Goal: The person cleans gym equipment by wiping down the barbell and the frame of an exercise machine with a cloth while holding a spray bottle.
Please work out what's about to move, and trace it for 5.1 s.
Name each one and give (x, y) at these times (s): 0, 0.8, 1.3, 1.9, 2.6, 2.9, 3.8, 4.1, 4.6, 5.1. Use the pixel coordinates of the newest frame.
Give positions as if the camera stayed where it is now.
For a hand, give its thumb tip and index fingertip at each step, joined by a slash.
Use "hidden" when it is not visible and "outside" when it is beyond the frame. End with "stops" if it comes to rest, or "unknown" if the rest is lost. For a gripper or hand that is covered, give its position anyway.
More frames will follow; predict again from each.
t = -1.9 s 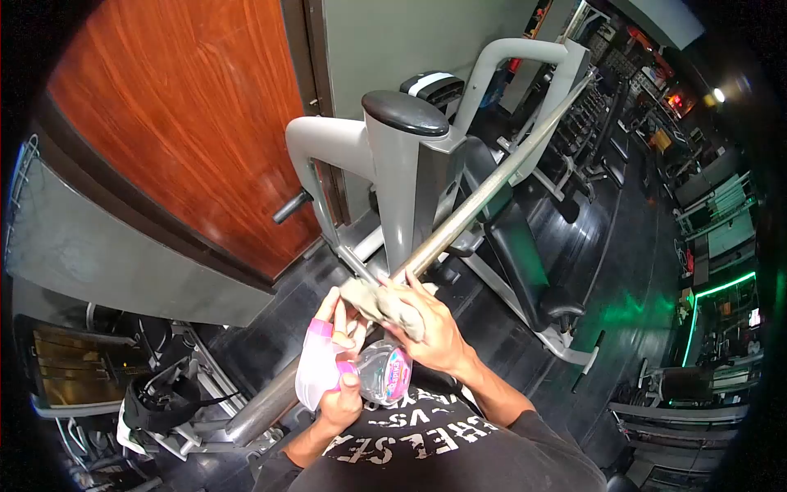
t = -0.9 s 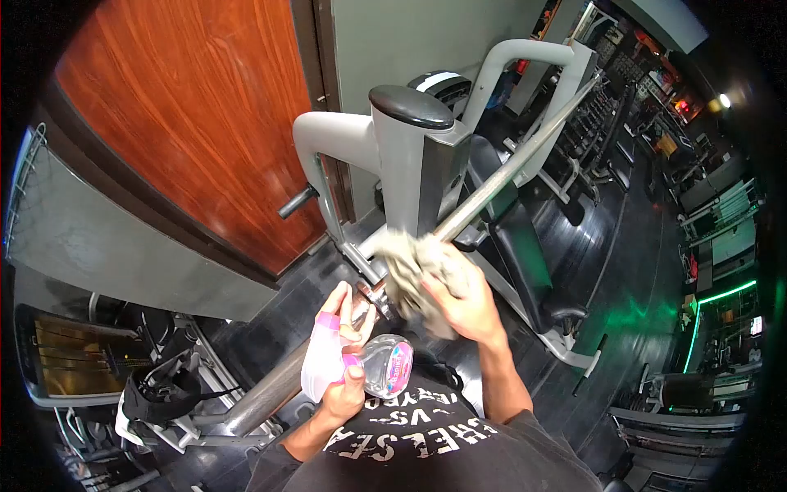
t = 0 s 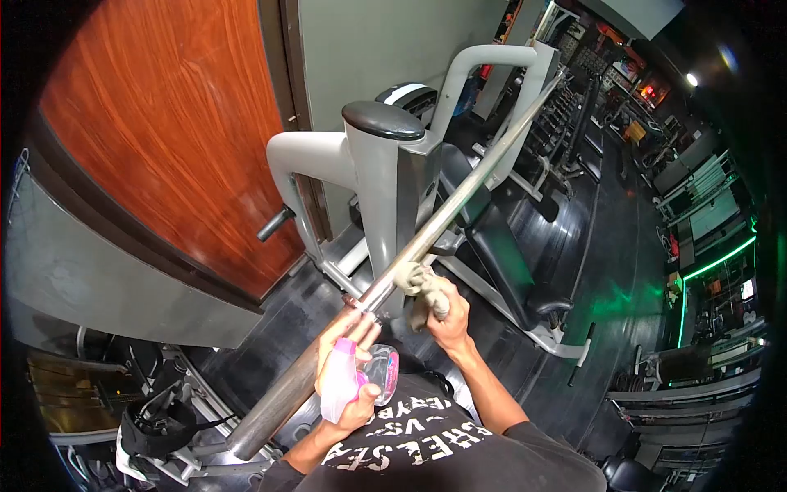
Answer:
pink and white spray bottle: (357, 376) (356, 380) (360, 382) (395, 377) (423, 401) (436, 392) (442, 356) (465, 354) (496, 330) (488, 304)
beige cleaning cloth: (421, 289) (445, 270) (398, 251) (400, 315) (375, 304) (395, 332) (443, 299) (472, 296) (501, 266) (501, 270)
left hand: (373, 388)/(360, 339) (378, 384)/(372, 348) (393, 388)/(382, 354) (424, 377)/(399, 344) (436, 398)/(402, 382) (447, 384)/(398, 369) (451, 335)/(410, 327) (476, 334)/(451, 331) (516, 312)/(489, 308) (504, 286)/(485, 285)
right hand: (422, 293)/(424, 275) (431, 277)/(445, 258) (375, 264)/(382, 252) (407, 278)/(390, 280) (383, 290)/(372, 301) (392, 321)/(380, 316) (446, 282)/(428, 277) (483, 259)/(456, 264) (520, 238)/(496, 235) (518, 244)/(496, 240)

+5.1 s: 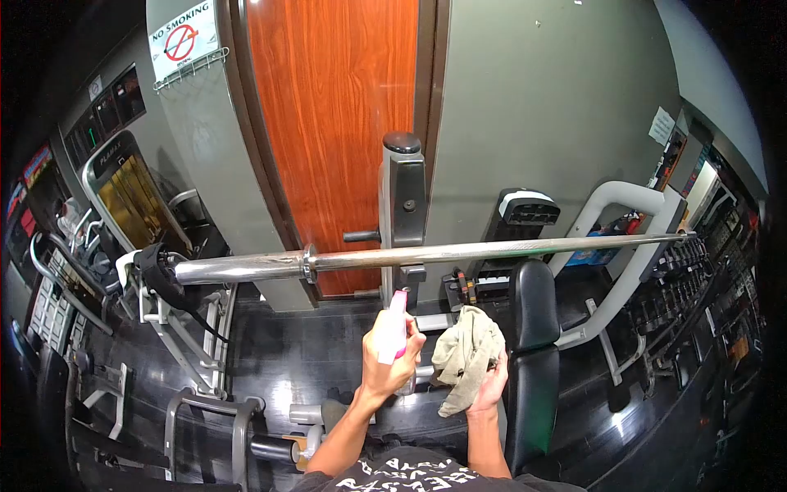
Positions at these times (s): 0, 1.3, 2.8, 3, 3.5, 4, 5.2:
pink and white spray bottle: (395, 333) (390, 356) (350, 358) (359, 358) (378, 379) (369, 413) (343, 425)
beige cleaning cloth: (467, 355) (442, 219) (386, 160) (400, 207) (406, 242) (393, 254) (406, 270)
left hand: (422, 330)/(409, 318) (422, 350)/(410, 333) (378, 354)/(368, 340) (386, 356)/(375, 337) (405, 379)/(396, 360) (395, 407)/(389, 394) (362, 419)/(356, 404)
right hand: (504, 343)/(483, 322) (457, 204)/(436, 180) (419, 178)/(401, 162) (421, 228)/(402, 217) (407, 256)/(402, 243) (404, 259)/(403, 246) (425, 283)/(422, 263)

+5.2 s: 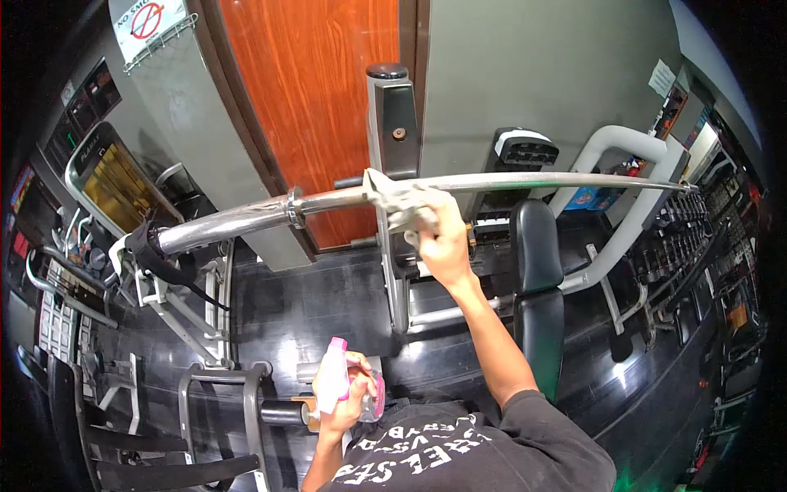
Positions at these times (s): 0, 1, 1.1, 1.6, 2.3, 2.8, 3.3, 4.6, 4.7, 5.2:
pink and white spray bottle: (344, 383) (395, 328) (395, 330) (393, 350) (379, 349) (391, 350) (386, 350) (359, 360) (360, 357) (375, 364)
beige cleaning cloth: (401, 204) (473, 315) (473, 310) (395, 235) (404, 242) (421, 237) (419, 236) (413, 267) (396, 267) (417, 264)
left hand: (364, 374)/(356, 358) (416, 319)/(408, 321) (416, 322)/(408, 322) (416, 341)/(408, 337) (402, 343)/(395, 340) (414, 345)/(406, 340) (407, 346)/(401, 341) (381, 351)/(374, 347) (382, 348)/(374, 345) (400, 358)/(392, 353)
right hand: (423, 218)/(417, 195) (492, 302)/(487, 290) (490, 301)/(489, 289) (393, 255)/(381, 235) (405, 231)/(426, 214) (425, 254)/(422, 224) (422, 252)/(418, 220) (387, 268)/(400, 250) (385, 278)/(393, 252) (396, 263)/(399, 250)

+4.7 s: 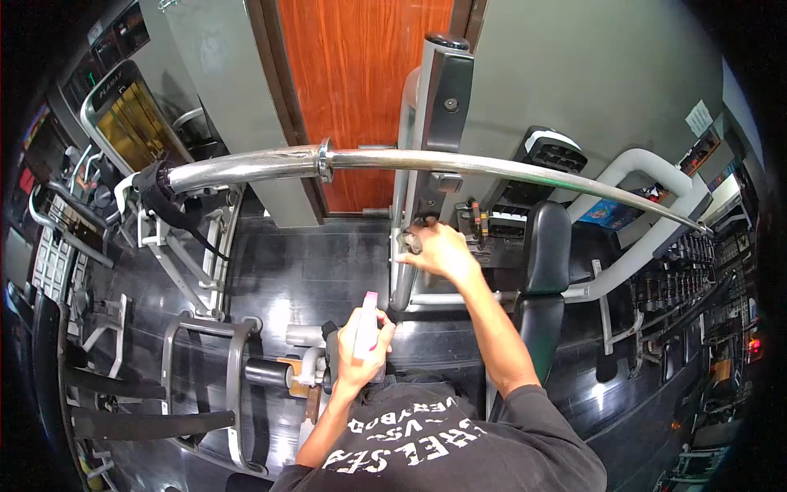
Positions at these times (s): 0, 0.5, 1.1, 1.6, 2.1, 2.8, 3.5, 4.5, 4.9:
pink and white spray bottle: (366, 327) (381, 337) (344, 356) (349, 354) (361, 353) (340, 369) (356, 362) (344, 368) (349, 360)
beige cleaning cloth: (416, 240) (439, 241) (434, 288) (422, 265) (464, 221) (445, 243) (417, 289) (396, 241) (417, 272)
left hand: (391, 322)/(383, 317) (408, 335)/(400, 328) (366, 343)/(359, 337) (369, 342)/(362, 335) (382, 342)/(376, 335) (359, 354)/(352, 347) (376, 351)/(369, 345) (363, 357)/(355, 347) (370, 347)/(362, 339)
right hand: (403, 249)/(415, 224) (419, 236)/(422, 223) (459, 256)/(450, 250) (439, 247)/(428, 242) (450, 237)/(456, 225) (455, 241)/(453, 233) (443, 265)/(434, 257) (400, 251)/(392, 240) (419, 274)/(410, 262)

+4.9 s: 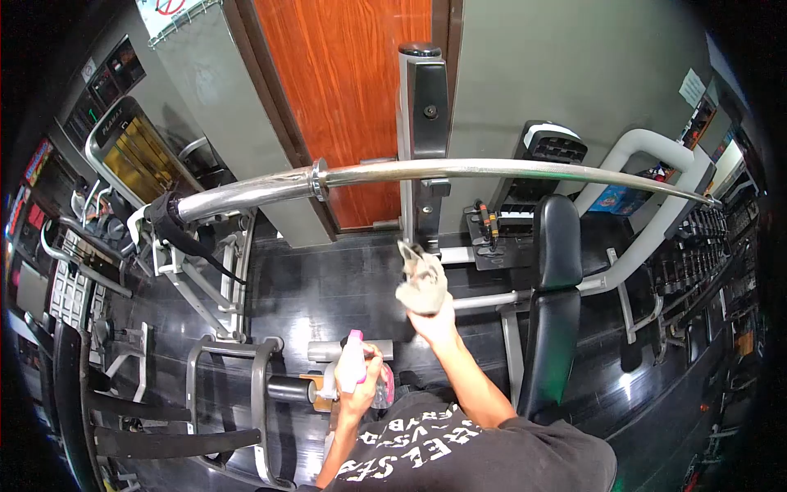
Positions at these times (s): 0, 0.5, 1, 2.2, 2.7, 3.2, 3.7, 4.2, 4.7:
pink and white spray bottle: (359, 369) (384, 359) (380, 364) (386, 368) (381, 371) (370, 367) (367, 369) (376, 373) (371, 376)
beige cleaning cloth: (421, 279) (422, 246) (444, 245) (420, 241) (435, 240) (432, 235) (430, 241) (423, 249) (418, 245)
left hand: (378, 355)/(371, 348) (404, 350)/(398, 342) (400, 352)/(393, 344) (407, 356)/(398, 348) (403, 359)/(396, 351) (394, 357)/(387, 347) (391, 361)/(385, 351) (401, 366)/(395, 356) (395, 367)/(390, 358)
right hand: (423, 281)/(413, 270) (417, 254)/(422, 236) (455, 231)/(449, 226) (422, 231)/(425, 222) (435, 226)/(441, 221) (432, 229)/(437, 221) (427, 236)/(433, 229) (421, 247)/(430, 236) (418, 247)/(424, 234)

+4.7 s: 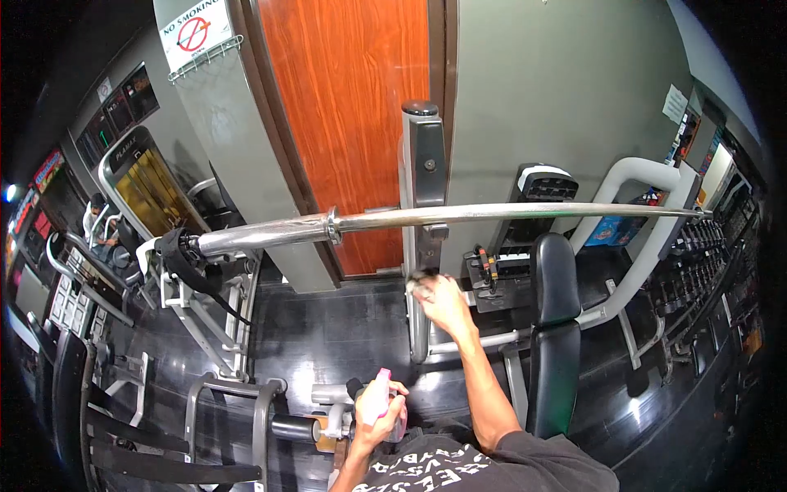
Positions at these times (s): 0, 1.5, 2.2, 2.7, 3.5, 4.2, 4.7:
pink and white spray bottle: (380, 403) (365, 393) (356, 400) (355, 401) (357, 397) stops
beige cleaning cloth: (422, 285) (465, 259) (426, 260) (439, 271) (376, 209) (374, 238) (365, 211)
left hand: (403, 394)/(398, 386) (382, 383)/(378, 372) (371, 388)/(366, 380) (371, 389)/(365, 381) (376, 386)/(370, 376) stops
right hand: (422, 287)/(427, 275) (457, 260)/(469, 249) (430, 271)/(430, 245) (448, 271)/(449, 257) (388, 215)/(381, 195) (390, 260)/(373, 235) (375, 207)/(374, 194)

